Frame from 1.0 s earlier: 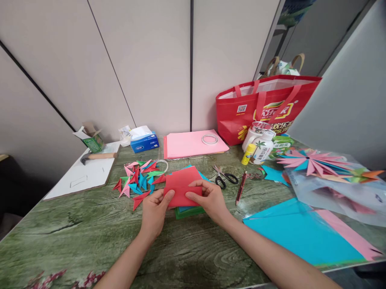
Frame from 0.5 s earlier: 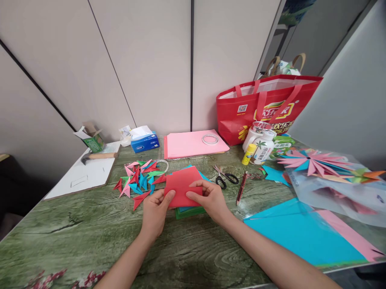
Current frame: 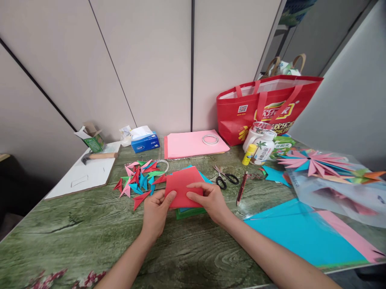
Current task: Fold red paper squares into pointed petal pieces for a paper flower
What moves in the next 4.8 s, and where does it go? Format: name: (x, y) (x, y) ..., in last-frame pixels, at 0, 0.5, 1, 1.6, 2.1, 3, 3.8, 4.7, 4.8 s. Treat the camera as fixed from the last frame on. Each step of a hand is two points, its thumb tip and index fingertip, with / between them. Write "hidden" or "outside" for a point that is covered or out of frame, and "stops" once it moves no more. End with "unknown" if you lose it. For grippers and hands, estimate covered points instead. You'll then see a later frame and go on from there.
red paper square: (184, 197) (184, 201) (185, 206) (183, 199) (184, 200) (180, 200) (183, 196) (180, 195) (178, 192)
left hand: (176, 193)/(178, 188) (181, 199)/(180, 192) (184, 202)/(187, 201) (177, 197)/(179, 196) (177, 198)/(178, 196) (175, 194)/(175, 193) (179, 195)/(179, 195) (174, 194)/(174, 196) (172, 192)/(172, 196)
right hand: (188, 195)/(187, 189) (189, 197)/(187, 192) (188, 202)/(187, 192) (184, 208)/(183, 201) (185, 205)/(187, 201) (190, 192)/(196, 196) (190, 188)/(193, 194) (186, 193)/(190, 201) (184, 194)/(188, 203)

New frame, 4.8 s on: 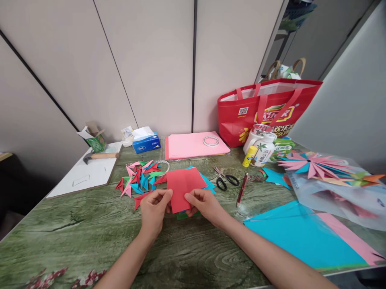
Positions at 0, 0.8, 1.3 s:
red paper square: (179, 192) (177, 189) (193, 205)
left hand: (173, 192)/(173, 196) (171, 191)/(171, 195) (190, 204)/(185, 212)
right hand: (185, 194)/(189, 203) (186, 194)/(189, 205) (198, 185)/(202, 199)

